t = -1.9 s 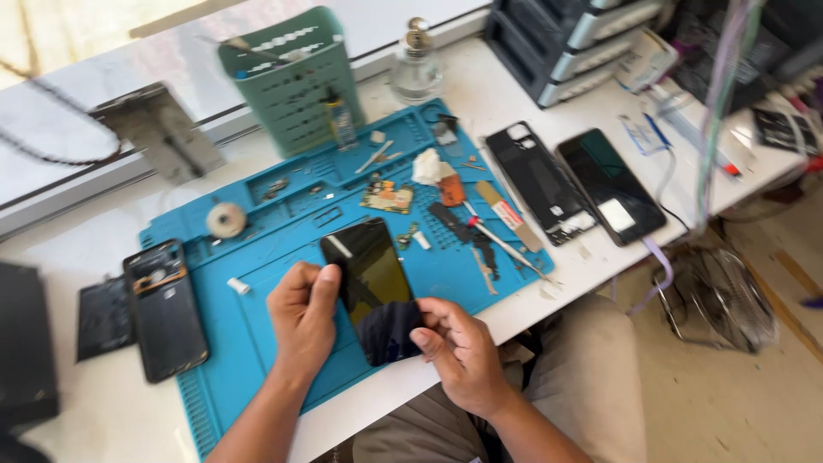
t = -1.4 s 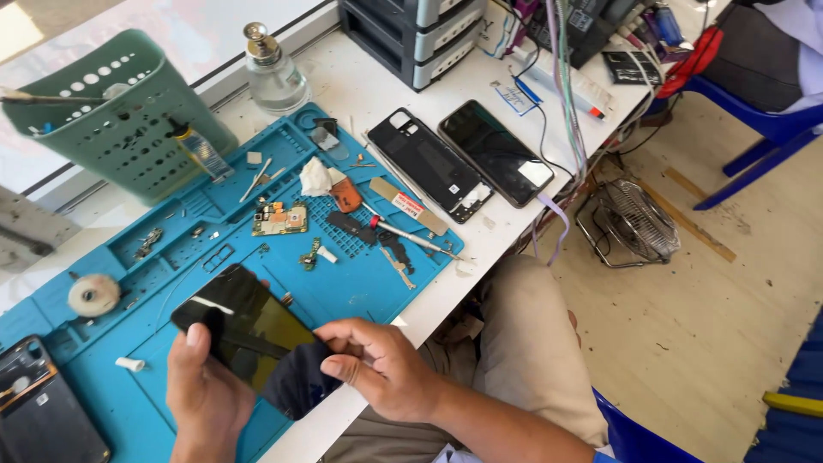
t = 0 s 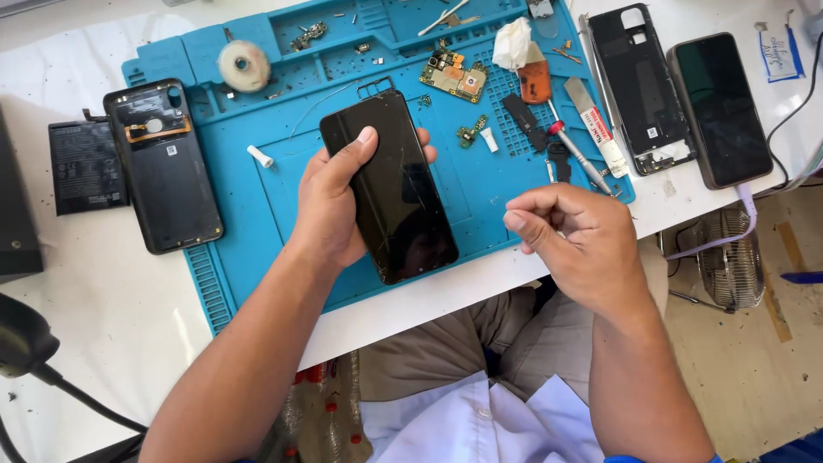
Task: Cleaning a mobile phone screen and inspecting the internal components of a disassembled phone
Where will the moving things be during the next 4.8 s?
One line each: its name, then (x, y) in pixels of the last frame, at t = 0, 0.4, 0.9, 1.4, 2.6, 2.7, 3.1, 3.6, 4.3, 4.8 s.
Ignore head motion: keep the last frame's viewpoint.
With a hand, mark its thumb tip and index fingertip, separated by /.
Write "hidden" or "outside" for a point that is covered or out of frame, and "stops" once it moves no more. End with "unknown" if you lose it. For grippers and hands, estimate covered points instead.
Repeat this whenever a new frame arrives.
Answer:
black phone screen assembly with metal back frame: (390, 186) (385, 193) (375, 180) (360, 174) (358, 179) (358, 182) (399, 218) (414, 242) (411, 241) (403, 227)
crumpled white tissue: (513, 45) (513, 45) (513, 45) (510, 47) (438, 241) (417, 265) (511, 207) (468, 178) (559, 135) (565, 47)
left hand: (377, 131)/(399, 129) (369, 143)/(400, 134) (337, 128)/(379, 111) (302, 127)/(362, 95) (326, 127)/(357, 104) (323, 127)/(357, 103) (401, 172)/(443, 155) (435, 211)/(465, 204) (425, 205)/(462, 190) (394, 180)/(441, 148)
right hand: (511, 214)/(510, 207) (520, 246)/(555, 277) (520, 228)/(521, 228) (487, 54)/(520, 14) (456, 259)/(441, 228) (440, 283)/(417, 258) (522, 222)/(514, 188) (497, 186)/(461, 165) (588, 140)/(559, 118) (588, 78)/(574, 50)

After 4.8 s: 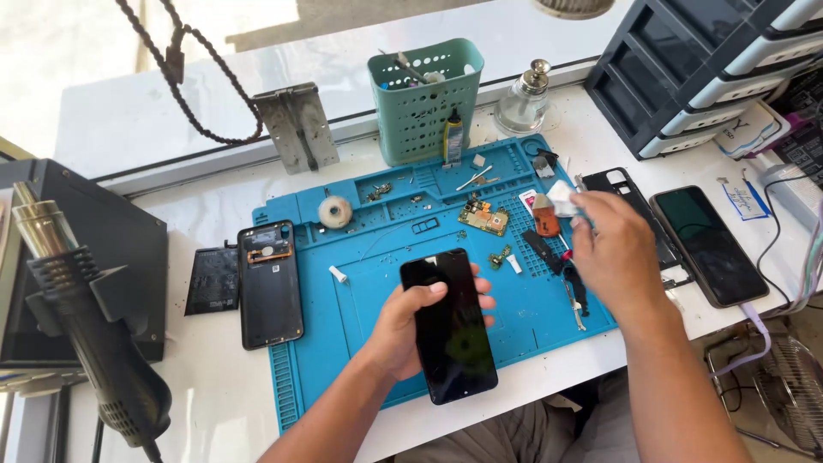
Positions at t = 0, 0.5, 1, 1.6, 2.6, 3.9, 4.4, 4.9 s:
black phone screen assembly with metal back frame: (449, 325) (451, 310) (453, 309) (480, 290) (481, 300) (488, 298) (485, 300) (490, 291)
left hand: (444, 290)/(476, 267) (414, 271)/(455, 245) (413, 277)/(451, 245) (427, 279)/(455, 247) (470, 306)/(474, 302) (474, 308)/(483, 294) stops
right hand: (582, 219)/(570, 201) (452, 405)/(496, 291) (459, 374)/(492, 287) (509, 358)/(506, 291) (504, 373)/(507, 301) (510, 372)/(511, 303) (508, 372)/(512, 304) (521, 368)/(515, 301)

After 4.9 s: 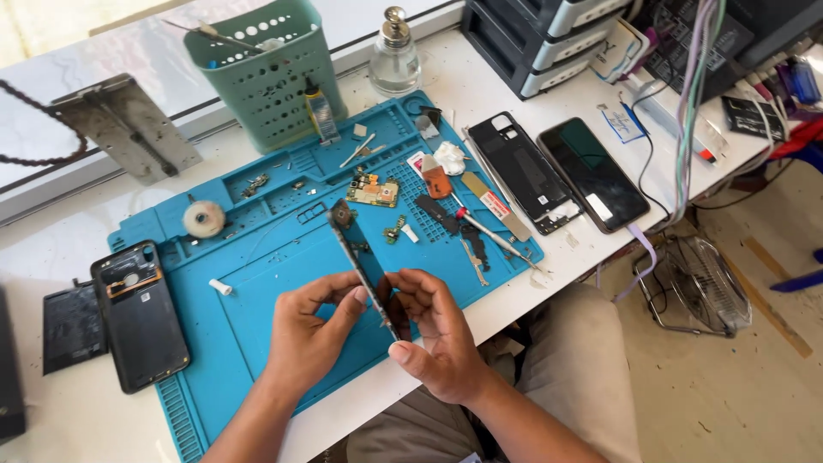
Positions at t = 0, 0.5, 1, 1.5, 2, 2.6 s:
black phone screen assembly with metal back frame: (369, 270) (370, 261) (387, 303) (387, 304) (366, 282) (366, 278)
left hand: (363, 290)/(370, 278) (351, 287)/(361, 275) (366, 300)/(330, 251) (365, 310)/(359, 265) (362, 307)/(335, 301) (364, 298)/(347, 296)
right hand: (399, 346)/(400, 273) (406, 322)/(390, 267) (425, 301)/(403, 289) (416, 274)/(396, 285) (458, 246)/(397, 269) (363, 270)/(367, 255)

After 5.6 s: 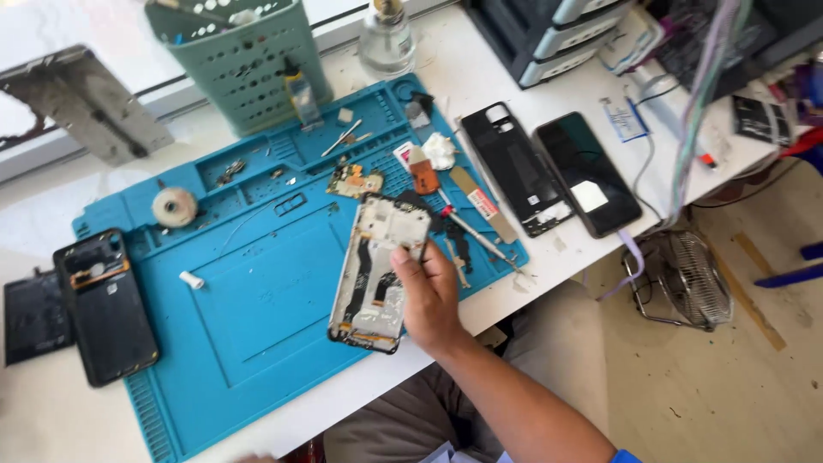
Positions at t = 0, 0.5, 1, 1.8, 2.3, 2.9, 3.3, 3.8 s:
black phone screen assembly with metal back frame: (378, 273) (388, 269) (379, 273) (377, 284) (362, 274) (328, 262) (295, 249) (267, 301)
left hand: (285, 434)/outside (373, 261)/(361, 223) (381, 289)/(364, 243) (382, 296)/(366, 269) (366, 277)/(342, 258) (341, 274)/(307, 255) (311, 260)/(271, 252) (288, 303)/(256, 308)
right hand: (396, 243)/(387, 256) (407, 244)/(390, 222) (402, 250)/(384, 226) (401, 259)/(380, 240) (408, 278)/(418, 235) (598, 345)/(593, 340) (638, 309)/(642, 303) (642, 316)/(641, 313)

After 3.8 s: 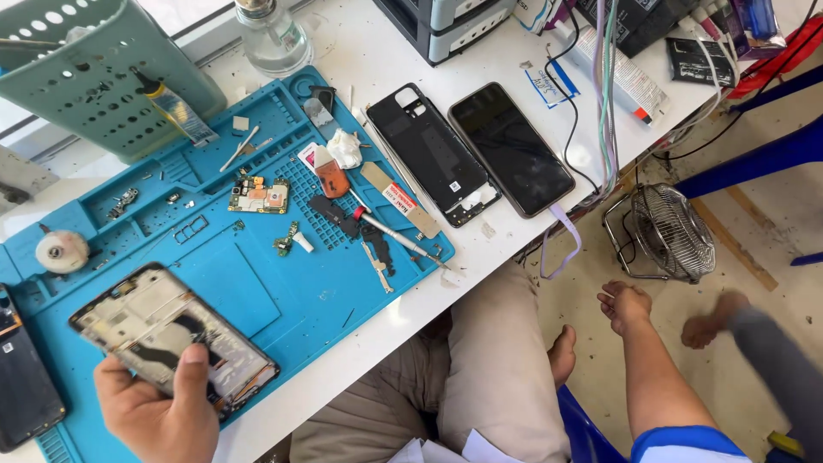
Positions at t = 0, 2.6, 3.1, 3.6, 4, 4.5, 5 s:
black phone screen assembly with metal back frame: (174, 345) (114, 396) (119, 395) (120, 391) (115, 290) (91, 283) (160, 294)
left hand: (197, 343)/(163, 353) (128, 381)/(88, 423) (134, 381)/(94, 419) (123, 380)/(92, 396) (112, 292)/(77, 297) (106, 292)/(61, 282) (164, 298)/(131, 294)

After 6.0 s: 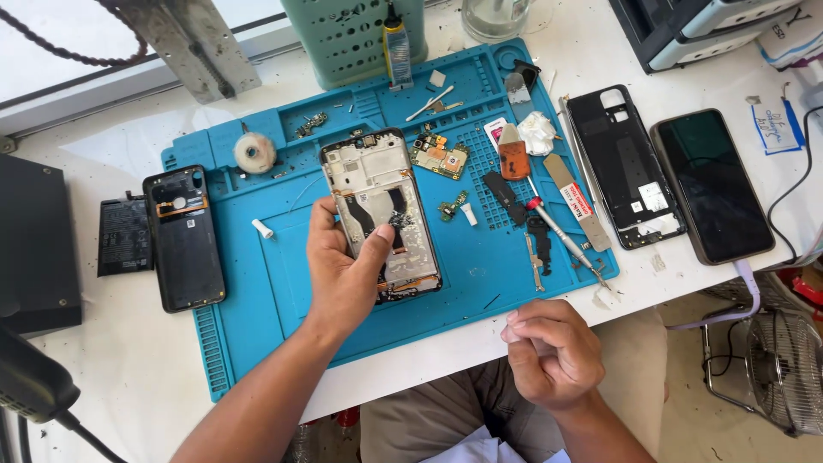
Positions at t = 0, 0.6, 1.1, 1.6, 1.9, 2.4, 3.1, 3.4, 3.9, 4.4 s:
black phone screen assembly with metal back frame: (381, 216) (384, 213) (372, 216) (363, 217) (354, 215) (345, 212) (381, 250) (397, 265) (395, 267) (395, 275)
phone motherboard with cameras: (438, 154) (438, 154) (438, 154) (438, 154) (436, 154) (438, 164) (447, 171) (411, 196) (402, 209) (410, 213)
left hand: (384, 226)/(361, 208) (388, 223)/(362, 208) (378, 223)/(361, 191) (378, 223)/(370, 191) (371, 225)/(368, 187) (364, 220)/(375, 186) (371, 237)/(414, 209) (374, 231)/(431, 205) (358, 215)/(430, 209) (373, 225)/(418, 218)
right hand: (516, 325)/(517, 329) (513, 318)/(514, 314) (468, 305)/(466, 286) (447, 171)/(459, 127) (435, 171)/(447, 129) (441, 170)/(435, 147) (455, 179)/(466, 144) (421, 195)/(424, 173) (421, 205)/(424, 189) (433, 207)/(419, 194)

